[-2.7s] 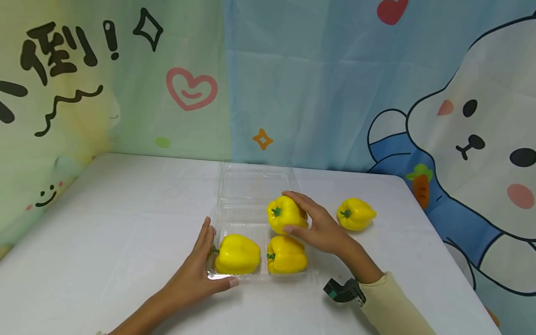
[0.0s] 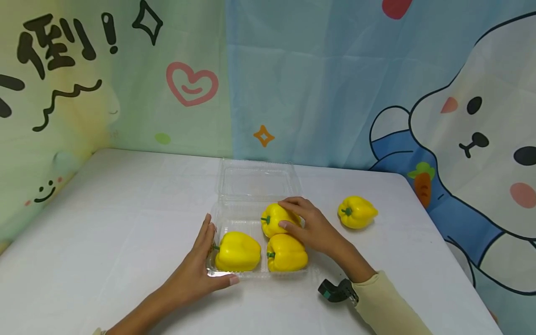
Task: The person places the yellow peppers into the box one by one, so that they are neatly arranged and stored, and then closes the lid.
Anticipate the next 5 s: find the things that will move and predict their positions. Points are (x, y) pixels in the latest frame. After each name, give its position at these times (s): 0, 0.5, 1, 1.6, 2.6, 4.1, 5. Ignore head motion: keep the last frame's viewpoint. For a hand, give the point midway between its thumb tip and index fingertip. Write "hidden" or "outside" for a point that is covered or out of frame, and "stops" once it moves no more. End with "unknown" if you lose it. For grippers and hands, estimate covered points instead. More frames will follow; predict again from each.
right hand: (285, 213) (284, 213) (284, 213) (284, 214) (285, 213) (324, 199) (353, 191)

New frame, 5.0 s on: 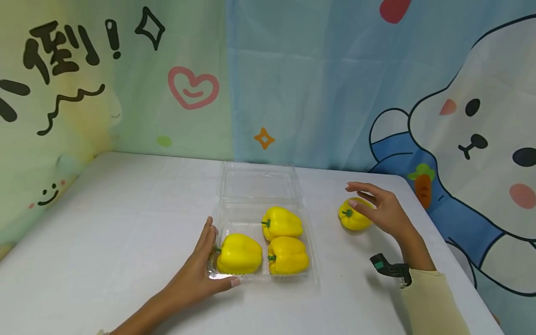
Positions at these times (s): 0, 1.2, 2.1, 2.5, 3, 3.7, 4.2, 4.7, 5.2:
yellow bell pepper: (356, 215) (357, 214) (355, 213) (352, 213) (346, 211) (341, 207) (336, 206) (334, 204) (329, 203)
right hand: (353, 193) (360, 201) (356, 202) (352, 201) (348, 200) (343, 196) (340, 195) (339, 195) (334, 192)

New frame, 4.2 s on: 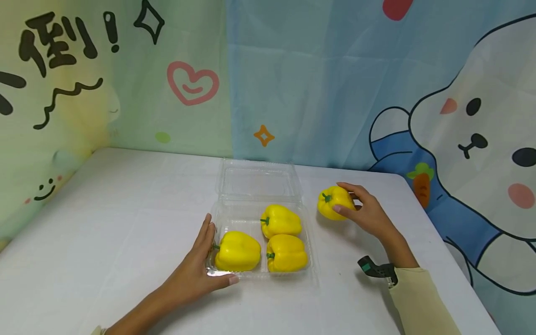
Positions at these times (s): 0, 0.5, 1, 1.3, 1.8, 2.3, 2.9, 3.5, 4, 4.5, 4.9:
yellow bell pepper: (336, 204) (334, 202) (329, 200) (325, 200) (313, 200) (304, 201) (287, 200) (261, 201) (243, 209) stops
right hand: (340, 194) (339, 193) (333, 190) (329, 191) (319, 191) (311, 192) (295, 189) (270, 193) (250, 200) (249, 203) (245, 206)

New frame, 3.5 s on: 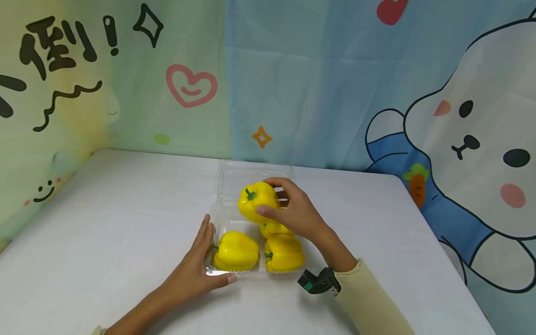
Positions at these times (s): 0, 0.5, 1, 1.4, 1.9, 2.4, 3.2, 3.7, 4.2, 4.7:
yellow bell pepper: (259, 202) (242, 210) (242, 211) (240, 213) stops
right hand: (268, 194) (248, 201) (248, 203) (243, 206) (243, 207) (242, 207) (239, 210) (240, 209) (241, 210) (243, 206)

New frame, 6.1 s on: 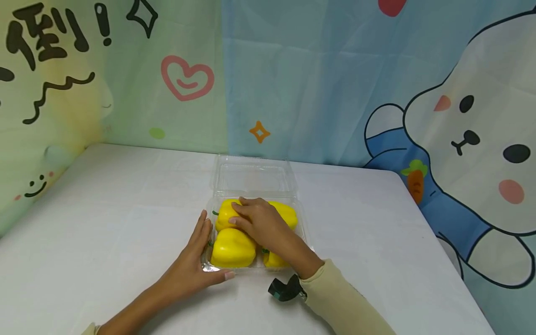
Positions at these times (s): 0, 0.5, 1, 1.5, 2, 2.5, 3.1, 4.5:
right hand: (239, 209) (239, 208) (239, 207) (244, 204) (260, 194) (288, 178) (300, 176) (299, 184)

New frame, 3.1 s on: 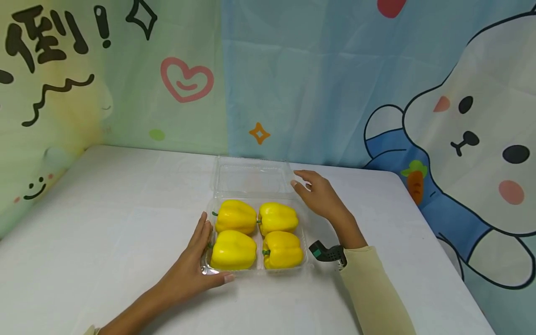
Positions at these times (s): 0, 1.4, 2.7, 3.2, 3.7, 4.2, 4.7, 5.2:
clear plastic hinged box lid: (255, 177) (255, 175) (255, 156) (257, 156) (258, 163) (259, 169) (260, 172) (262, 175)
right hand: (299, 177) (299, 186) (306, 172) (315, 162) (314, 160) (319, 158) (318, 161) (321, 166)

